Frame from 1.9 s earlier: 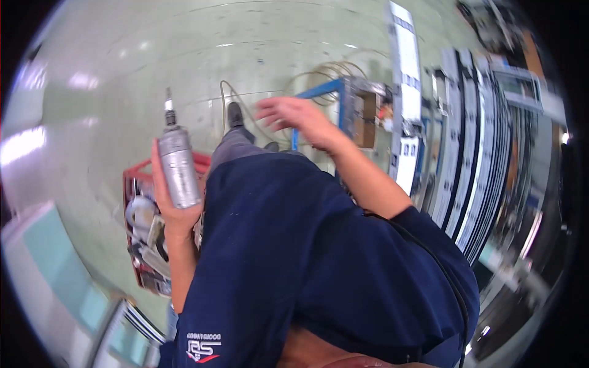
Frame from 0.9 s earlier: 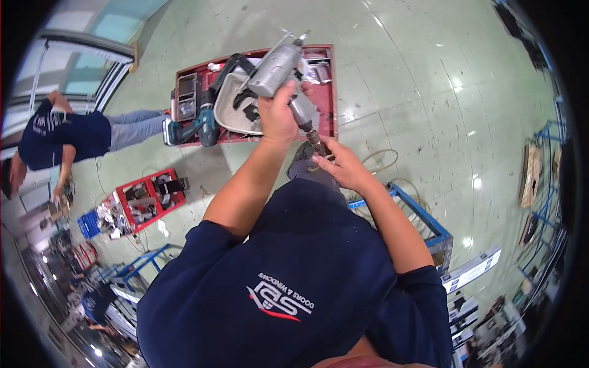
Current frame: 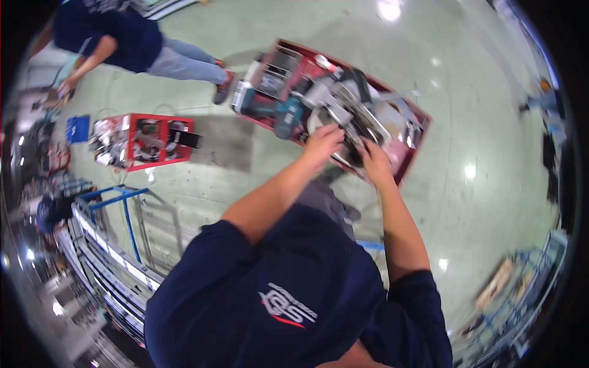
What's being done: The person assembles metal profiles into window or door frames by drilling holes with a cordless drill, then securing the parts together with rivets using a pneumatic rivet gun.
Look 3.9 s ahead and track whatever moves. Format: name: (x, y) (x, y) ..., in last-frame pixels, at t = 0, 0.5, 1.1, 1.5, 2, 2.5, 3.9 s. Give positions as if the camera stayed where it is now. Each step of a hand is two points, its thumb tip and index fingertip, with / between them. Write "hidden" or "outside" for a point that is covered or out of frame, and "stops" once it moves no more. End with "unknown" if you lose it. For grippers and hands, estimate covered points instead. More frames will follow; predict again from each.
silver pneumatic gun with air hose: (322, 95) (337, 87) (337, 87) (337, 87) (337, 87) hidden hidden
teal and black cordless drill: (286, 114) (295, 109) (279, 108) (304, 62) (419, 211) (417, 270) (419, 342)
left hand: (340, 136)/(343, 129) (271, 123)/(284, 95) (262, 112)/(278, 86) (312, 86)/(314, 75) (397, 223)/(406, 221) (413, 274)/(420, 277) (418, 343)/(415, 347)
right hand: (359, 147)/(360, 137) (371, 200)/(380, 186) (394, 256)/(401, 251) (394, 264)/(400, 259) (387, 283)/(392, 282) (378, 331)/(383, 331) (355, 350)/(349, 357)

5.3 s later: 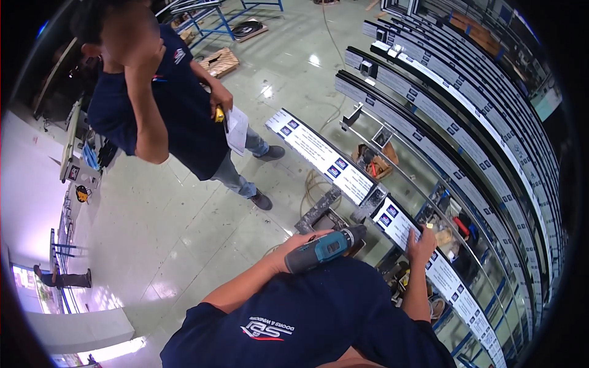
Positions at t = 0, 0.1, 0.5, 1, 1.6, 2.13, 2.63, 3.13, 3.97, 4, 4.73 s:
teal and black cordless drill: (323, 249) (325, 248) (325, 248) (322, 211) (340, 192) (338, 247) (324, 217) (362, 158) (382, 149) (384, 148) (378, 154)
left hand: (322, 257)/(331, 230) (323, 258)/(333, 230) (324, 255)/(334, 230) (319, 229)/(330, 208) (331, 215)/(349, 182) (334, 263)/(353, 228) (319, 236)/(328, 214) (361, 182)/(365, 175) (375, 168)/(378, 166) (379, 167)/(379, 167) (383, 169)/(382, 169)
right hand: (413, 231)/(423, 226) (413, 230)/(423, 225) (413, 231)/(423, 226) (402, 216)/(419, 203) (374, 204)/(385, 187) (401, 219)/(410, 211) (383, 208)/(412, 186) (368, 188)/(406, 177) (379, 190)/(398, 179) (382, 190)/(396, 179) (427, 146)/(411, 133)

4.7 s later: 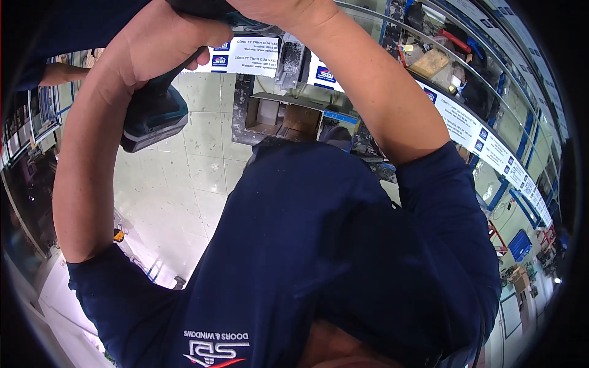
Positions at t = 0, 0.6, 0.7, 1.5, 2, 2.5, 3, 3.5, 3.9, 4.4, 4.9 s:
teal and black cordless drill: (189, 32) (192, 38) (192, 37) (192, 38) (193, 38) (203, 38) stops
left hand: (215, 42)/(224, 38) (228, 40)/(220, 45) (230, 38)/(222, 45) (231, 39)/(220, 48) (235, 32)/(235, 21) (237, 41)/(229, 50) (241, 41)/(227, 55) (240, 38)/(240, 26) (235, 39)/(238, 27) (233, 41)/(236, 30) (229, 40)/(230, 35)

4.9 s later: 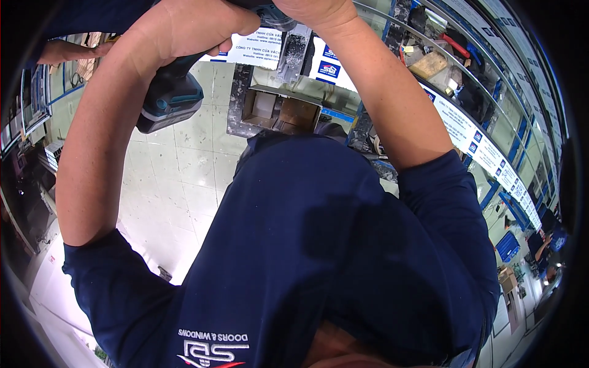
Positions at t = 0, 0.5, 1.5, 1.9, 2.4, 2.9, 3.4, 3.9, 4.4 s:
teal and black cordless drill: (219, 21) (220, 21) (221, 21) (222, 22) (248, 18) (156, 14) (366, 197) (290, 174) (259, 271)
left hand: (243, 24)/(243, 19) (243, 24)/(241, 22) (247, 25)/(247, 22) (247, 27)/(246, 26) (261, 35)/(253, 35) outside (346, 190)/(405, 136) (275, 166)/(290, 133) (251, 254)/(251, 242)

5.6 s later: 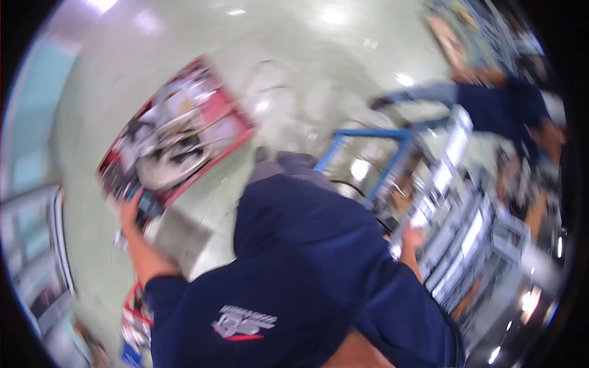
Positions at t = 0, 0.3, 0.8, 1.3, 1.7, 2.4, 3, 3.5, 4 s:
silver pneumatic gun with air hose: (132, 155) (132, 155) (132, 155) (137, 137) (150, 143) (122, 146) (262, 157) (319, 94) (424, 116)
teal and black cordless drill: (143, 202) (174, 193) (222, 199) (222, 199) (222, 199) (222, 199) (222, 199) hidden hidden
left hand: (142, 191)/(125, 196) (138, 176)/(129, 179) (120, 164)/(132, 166) (122, 140)/(129, 140) (142, 134)/(143, 130) (111, 153)/(114, 144) (212, 156)/(211, 135) (237, 97)/(246, 89) (362, 97)/(372, 94)
right hand: (407, 221)/(418, 224) (396, 225)/(407, 232) (392, 225)/(404, 232) (383, 237)/(384, 242) (354, 252)/(353, 257) (396, 202)/(389, 208) (370, 123)/(366, 124) (344, 171)/(341, 171) (332, 299)/(330, 299)

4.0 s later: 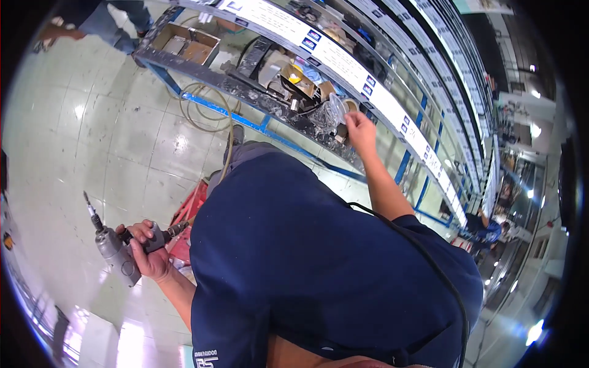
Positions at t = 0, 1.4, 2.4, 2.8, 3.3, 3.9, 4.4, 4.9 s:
silver pneumatic gun with air hose: (119, 255) (41, 80) outside outside outside outside outside outside
small metal fastener: hidden hidden (170, 8) (167, 5) outside outside stops
left hand: (132, 241)/(123, 226) (66, 102)/(68, 64) (98, 40)/(118, 7) (96, 13)/outside outside outside outside outside
right hand: (346, 118)/(348, 117) (322, 86)/(325, 83) (172, 14)/(168, 4) (168, 9)/(169, 4) outside outside outside outside

